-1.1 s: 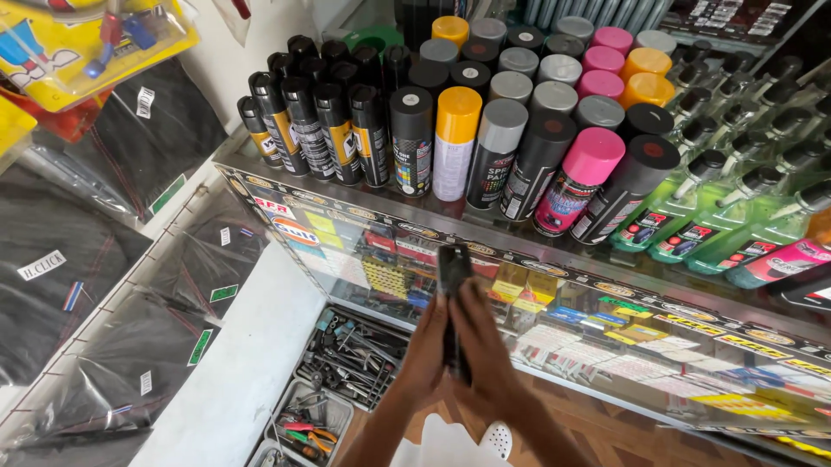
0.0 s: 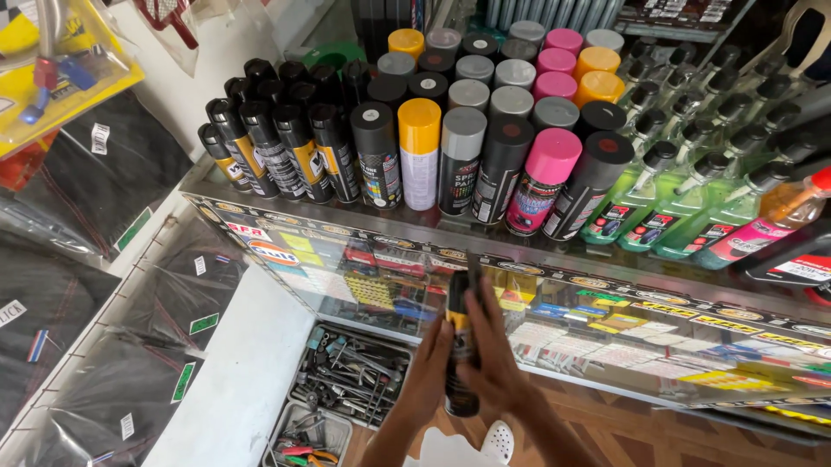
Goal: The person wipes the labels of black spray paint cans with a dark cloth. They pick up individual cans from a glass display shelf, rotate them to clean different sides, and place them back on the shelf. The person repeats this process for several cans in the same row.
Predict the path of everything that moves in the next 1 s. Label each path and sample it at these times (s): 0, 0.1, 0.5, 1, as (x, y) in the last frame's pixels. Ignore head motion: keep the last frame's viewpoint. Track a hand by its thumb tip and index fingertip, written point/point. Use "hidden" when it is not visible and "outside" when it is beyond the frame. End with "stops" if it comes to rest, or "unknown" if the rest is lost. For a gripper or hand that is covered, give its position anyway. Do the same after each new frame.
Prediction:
black spray can with yellow label: (461, 344) (464, 347) (436, 331) (421, 319)
dark cloth: (475, 288) (474, 271) (440, 345) (433, 347)
left hand: (446, 326)/(454, 309) (445, 327)/(468, 322) (429, 320)/(434, 305) (416, 310)/(417, 300)
right hand: (458, 368)/(464, 296) (457, 353)/(467, 281) (432, 421)/(435, 358) (428, 417)/(425, 363)

